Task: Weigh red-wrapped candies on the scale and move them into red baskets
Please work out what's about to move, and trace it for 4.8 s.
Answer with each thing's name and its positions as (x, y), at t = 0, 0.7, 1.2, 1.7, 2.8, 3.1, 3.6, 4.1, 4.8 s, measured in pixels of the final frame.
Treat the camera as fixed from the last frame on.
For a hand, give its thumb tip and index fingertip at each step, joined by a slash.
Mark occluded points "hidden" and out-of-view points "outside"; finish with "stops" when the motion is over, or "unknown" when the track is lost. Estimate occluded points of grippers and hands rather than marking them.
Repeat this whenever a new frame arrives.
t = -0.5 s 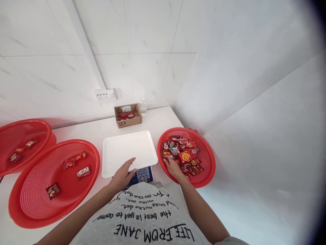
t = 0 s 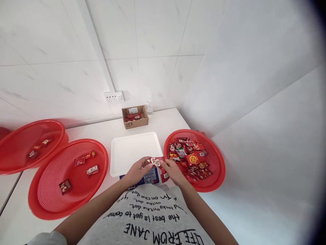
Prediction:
square red candy with white emblem: (156, 162) (139, 146) stops
rectangular red candy with white label: hidden (151, 178) (153, 171) (132, 156) stops
orange-red packet with gold print: hidden hidden hidden hidden (180, 168) (174, 164) (158, 169) (156, 173) (156, 177)
left hand: (152, 164)/(153, 161) (150, 168)/(153, 169) (152, 172)/(151, 172) (134, 165)/(131, 160) (143, 173)/(145, 167) (154, 174)/(155, 168) (156, 171)/(157, 171) (155, 170)/(161, 169) (155, 172)/(160, 172)
right hand: (160, 160)/(157, 165) (148, 171)/(145, 167) (152, 161)/(151, 159) (177, 167)/(176, 161) (183, 164)/(181, 164) (180, 158)/(176, 159) (160, 168)/(158, 170) (157, 171)/(154, 169) (156, 169)/(151, 171)

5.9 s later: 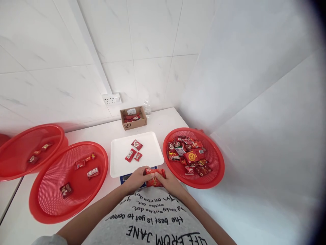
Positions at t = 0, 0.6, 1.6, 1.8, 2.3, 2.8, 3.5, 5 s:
orange-red packet with gold print: (155, 177) (153, 178) (143, 155) stops
left hand: (156, 174)/(151, 176) (155, 185)/(151, 175) (146, 161)/(147, 166) (153, 170)/(153, 169) (144, 168)/(144, 157) (144, 173)/(145, 161) (144, 173)/(144, 162) (153, 168)/(155, 163)
right hand: (155, 172)/(152, 174) (151, 181)/(152, 182) (158, 165)/(155, 164) (159, 170)/(158, 168) (187, 172)/(187, 167) (184, 174)/(185, 161) (184, 163)/(187, 154) (175, 162)/(171, 160)

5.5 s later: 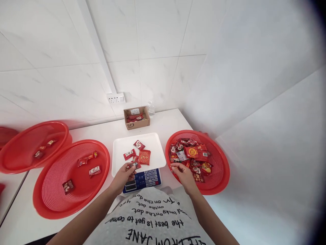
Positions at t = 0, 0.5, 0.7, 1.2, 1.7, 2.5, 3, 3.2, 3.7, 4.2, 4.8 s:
rectangular red candy with white label: (129, 154) (129, 154) (129, 154) (129, 154) (129, 154) (129, 154) (129, 154) (129, 154) (129, 154) (129, 154) (123, 160)
red and yellow candy packet: (206, 167) (206, 167) (206, 167) (206, 166) (193, 169) (164, 175) (131, 148) (129, 143) stops
left hand: (137, 166)/(136, 167) (129, 166)/(127, 159) (132, 167)/(132, 161) (137, 171)/(138, 166) (139, 173)/(140, 168) (159, 177)/(160, 174) (132, 147)/(130, 147) (129, 142)/(127, 142) (130, 154)/(128, 146) (130, 157)/(129, 152) (123, 162)/(122, 159)
right hand: (172, 167)/(170, 166) (187, 170)/(185, 169) (197, 174)/(193, 172) (199, 172)/(199, 165) (202, 170)/(201, 162) (172, 174)/(166, 167) (175, 171)/(172, 165) (175, 171)/(172, 165) (176, 170)/(174, 165) (174, 170)/(174, 166) (174, 171)/(174, 170)

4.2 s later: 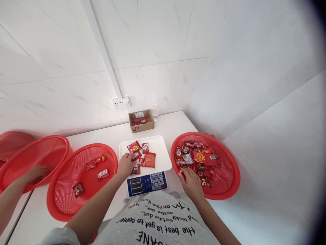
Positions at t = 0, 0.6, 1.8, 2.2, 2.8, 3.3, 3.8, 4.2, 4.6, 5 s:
rectangular red candy with white label: (135, 157) (129, 161) (146, 181) (166, 175) (164, 173) (161, 169) hidden hidden hidden hidden
red and yellow candy packet: (134, 147) (134, 147) (134, 147) (136, 147) (162, 184) (159, 181) (145, 179) (122, 181) (123, 181) (125, 184)
left hand: (135, 160)/(135, 154) (129, 165)/(128, 161) (149, 182)/(151, 182) (135, 150)/(135, 141) (148, 175)/(150, 162) (147, 157)/(147, 148) (146, 165)/(149, 171) (126, 165)/(128, 170) (126, 166)/(128, 171) (128, 167)/(130, 173)
right hand: (180, 173)/(180, 168) (180, 174)/(180, 173) (152, 185)/(148, 176) (167, 177)/(166, 170) (162, 177)/(162, 171) (160, 176)/(162, 164) (161, 172)/(159, 161) (182, 168)/(181, 161) (190, 165)/(187, 162) (160, 153)/(160, 147)

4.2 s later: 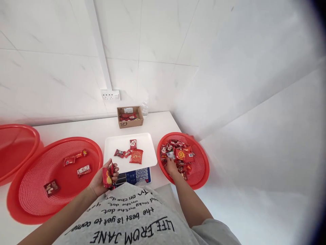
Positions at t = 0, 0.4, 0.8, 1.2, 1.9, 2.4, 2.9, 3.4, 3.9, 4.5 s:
dark red candy with picture: (120, 153) (120, 153) (120, 153) (120, 153) (126, 154) stops
red and yellow candy packet: (108, 177) (109, 178) (111, 180) (106, 183) (108, 183) (114, 178) (140, 181) (176, 175) (172, 175) (171, 174)
tiny orange-red candy: hidden hidden (145, 150) hidden hidden (138, 151) stops
large red mesh basket: (56, 180) (56, 180) (56, 180) (56, 180) (56, 180) (56, 180) (56, 180) (34, 189) outside outside
red mesh basket: (13, 151) (13, 151) (13, 151) (13, 151) (13, 151) (13, 151) (13, 151) (13, 151) outside (46, 138)
left hand: (113, 161)/(115, 166) (113, 162)/(115, 168) (115, 163)/(117, 169) (109, 166)/(111, 173) (111, 166)/(113, 173) (114, 163)/(116, 167) (137, 170)/(139, 167) unknown
right hand: (165, 164)/(164, 158) (172, 161)/(170, 159) (147, 150)/(148, 144) (122, 165)/(122, 151) (123, 159)/(126, 147) (125, 160)/(125, 152) (136, 174)/(134, 167) (175, 166)/(177, 162) (171, 167)/(173, 163) (172, 166)/(173, 163)

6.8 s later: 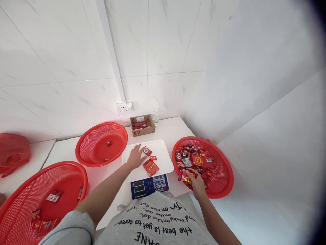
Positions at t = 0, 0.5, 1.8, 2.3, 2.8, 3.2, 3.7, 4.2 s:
rectangular red candy with white label: hidden hidden hidden (154, 167) (136, 161) (138, 161) (141, 160) (144, 160)
orange-red packet with gold print: (151, 167) (151, 167) (128, 147) (118, 151) stops
red and yellow candy packet: (185, 178) (186, 178) (185, 177) (158, 177) (152, 164) stops
tiny orange-red candy: (153, 158) (149, 155) (119, 137) stops
left hand: (146, 156)/(145, 148) (146, 155)/(148, 155) (129, 151)/(127, 145) (153, 167)/(160, 169) (139, 161)/(134, 159) (146, 171)/(143, 159) (153, 171)/(153, 160) (140, 177)/(140, 169)
right hand: (186, 170)/(187, 168) (187, 170)/(187, 168) (187, 170)/(188, 169) (155, 169)/(154, 166) (154, 162)/(159, 152) (176, 169)/(174, 161) (196, 171)/(198, 164) (188, 162)/(190, 160)

